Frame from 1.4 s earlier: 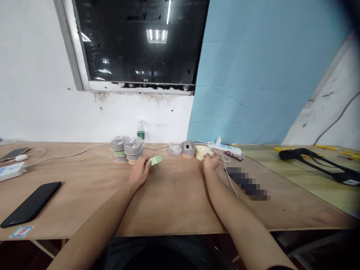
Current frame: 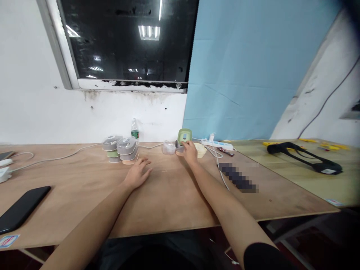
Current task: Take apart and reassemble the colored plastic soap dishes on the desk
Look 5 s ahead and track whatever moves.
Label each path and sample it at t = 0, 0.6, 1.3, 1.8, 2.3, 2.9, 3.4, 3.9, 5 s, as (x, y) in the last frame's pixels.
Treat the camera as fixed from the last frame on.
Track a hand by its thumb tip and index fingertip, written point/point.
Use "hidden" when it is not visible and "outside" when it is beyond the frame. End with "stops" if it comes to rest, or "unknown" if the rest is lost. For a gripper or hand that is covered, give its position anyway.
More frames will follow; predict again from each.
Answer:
clear soap dish lid: (127, 143) (127, 143) (127, 143) (152, 157) (155, 167) (152, 162) (165, 142) (167, 146) (168, 146)
gray soap dish body: (127, 148) (127, 148) (127, 148) (152, 162) (155, 172) (154, 172) (155, 171) (155, 172) (148, 159)
cream soap dish tray: hidden hidden hidden hidden (156, 181) (155, 181) (155, 181) (155, 181) (147, 169)
left hand: (150, 169)/(151, 162) (148, 167)/(149, 161) (131, 155)/(123, 144) (152, 172)/(150, 158) (154, 179)/(153, 164) (143, 161)/(143, 154) (150, 167)/(149, 157) (152, 170)/(151, 161) (142, 159)/(143, 165)
right hand: (185, 148)/(180, 142) (176, 153)/(172, 150) (168, 160)/(165, 160) (169, 156)/(167, 155) (162, 162)/(159, 161) (162, 160)/(161, 158) (171, 147)/(168, 150) (170, 146)/(167, 148) (157, 159)/(156, 156)

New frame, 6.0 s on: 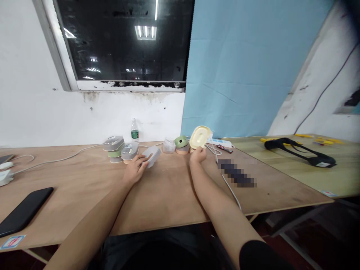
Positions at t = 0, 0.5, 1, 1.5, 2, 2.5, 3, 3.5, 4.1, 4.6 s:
gray soap dish body: (151, 157) (152, 159) (153, 160) (153, 160) (148, 153) (148, 146) (175, 128) (180, 138) stops
cream soap dish tray: (200, 137) (208, 142) (197, 145) stops
left hand: (146, 162)/(149, 159) (148, 164)/(150, 162) (149, 165)/(151, 163) (148, 165)/(150, 163) (148, 163)/(148, 157) (151, 165)/(150, 152) (145, 162)/(143, 155) (142, 161)/(140, 154) (137, 159)/(132, 151) (134, 158)/(127, 151)
right hand: (200, 149)/(195, 147) (211, 151)/(206, 151) (208, 146)/(205, 147) (204, 147)/(203, 147) (176, 149)/(175, 146) (153, 161)/(152, 160) (175, 138)/(172, 136) (175, 144)/(174, 144) (169, 157)/(167, 157) (169, 158)/(166, 157)

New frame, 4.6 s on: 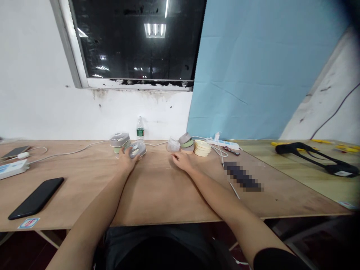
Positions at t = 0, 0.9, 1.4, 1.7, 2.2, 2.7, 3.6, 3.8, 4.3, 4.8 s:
clear soap dish lid: (138, 147) (153, 150) (156, 134) (172, 142) stops
gray soap dish body: (138, 151) (154, 166) (157, 168) (159, 167) (158, 162) (154, 156) (153, 155) (153, 156) (153, 155) (148, 148)
cream soap dish tray: hidden (156, 174) (156, 174) (161, 174) (161, 168) (158, 158) (205, 141) (204, 143) stops
left hand: (139, 155)/(132, 148) (145, 151)/(146, 152) (151, 155)/(150, 152) (158, 168)/(155, 160) (158, 169)/(153, 159) (152, 160)/(151, 155) (151, 161)/(149, 154) (151, 161)/(149, 154) (151, 160)/(150, 153) (145, 152)/(153, 151)
right hand: (173, 156)/(170, 156) (160, 159)/(159, 156) (158, 147)/(155, 146) (174, 137)/(172, 135) (170, 152)/(168, 149) (163, 156)/(163, 152) (214, 147)/(211, 149) (210, 144)/(208, 148) (191, 144)/(190, 144) (152, 164)/(148, 160)

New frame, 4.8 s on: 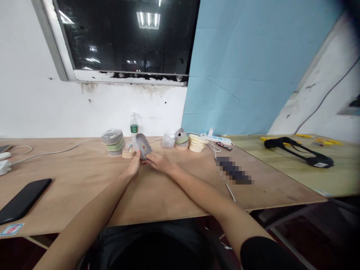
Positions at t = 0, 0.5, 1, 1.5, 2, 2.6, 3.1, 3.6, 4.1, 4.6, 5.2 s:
gray soap dish body: (142, 146) (174, 127) (183, 131) (182, 132) (179, 131) (176, 135) (175, 130) (178, 133) stops
clear soap dish lid: (128, 147) (128, 147) (128, 147) (128, 147) (128, 147) (128, 147) (128, 147) (128, 147) (131, 148) (142, 158) (147, 159)
peach soap dish body: (128, 152) (128, 152) (128, 152) (128, 152) (128, 152) (128, 152) (128, 152) (128, 152) (131, 152) (143, 162) (148, 164)
left hand: (139, 149)/(147, 149) (151, 159)/(151, 153) (152, 160)/(152, 155) (152, 161)/(152, 156) (152, 161)/(152, 156) (152, 162)/(153, 157) (152, 161)/(152, 156) (152, 162)/(152, 157) (139, 158)/(134, 148) (149, 162)/(146, 154) (152, 173)/(150, 155)
right hand: (146, 161)/(142, 158) (179, 135)/(179, 135) (183, 135)/(183, 134) (181, 137)/(181, 138) (176, 138)/(179, 137) (179, 141)/(182, 137) (178, 136)/(180, 133) (176, 138)/(178, 135) (159, 160)/(159, 160) (166, 159)/(166, 158) (159, 166)/(158, 157)

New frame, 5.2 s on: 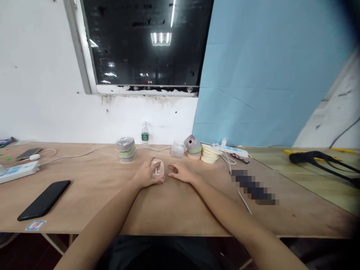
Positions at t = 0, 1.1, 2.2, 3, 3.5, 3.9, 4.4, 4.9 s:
clear soap dish lid: (157, 167) (165, 148) (178, 146) stops
peach soap dish body: (158, 172) (159, 170) (155, 166) (154, 155) (149, 158) (154, 162) (155, 163) (156, 166)
cream soap dish tray: hidden hidden (159, 172) (159, 157) (173, 141) (218, 143) (218, 140) (210, 147)
left hand: (162, 182)/(160, 163) (164, 175)/(159, 154) (160, 168)/(156, 162) (152, 161)/(155, 154) (150, 161)/(151, 162) (154, 166)/(154, 164) (155, 168)/(154, 166) (156, 170)/(155, 168)
right hand: (169, 175)/(168, 166) (165, 158)/(163, 158) (169, 166)/(166, 164) (159, 171)/(160, 174) (179, 155)/(177, 155) (219, 151)/(216, 149) (221, 150)/(218, 148) (209, 151)/(212, 148)

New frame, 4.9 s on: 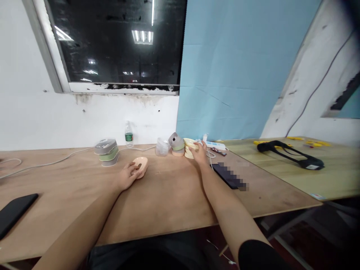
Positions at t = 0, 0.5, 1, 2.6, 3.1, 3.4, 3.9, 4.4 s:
peach soap dish body: (140, 167) (140, 167) (141, 162) (170, 139) stops
gray soap dish with clear lid: (106, 146) (106, 146) (106, 146) (106, 146) (105, 144) (104, 142) (148, 170) (143, 173)
left hand: (140, 171)/(139, 169) (140, 171)/(140, 168) (137, 164)/(140, 165) (132, 159)/(130, 152) (110, 150)/(97, 143) (108, 149)/(95, 144) (144, 179)/(141, 164) (139, 172)/(138, 164)
right hand: (191, 147)/(194, 144) (191, 148)/(193, 144) (175, 152)/(176, 147) unknown

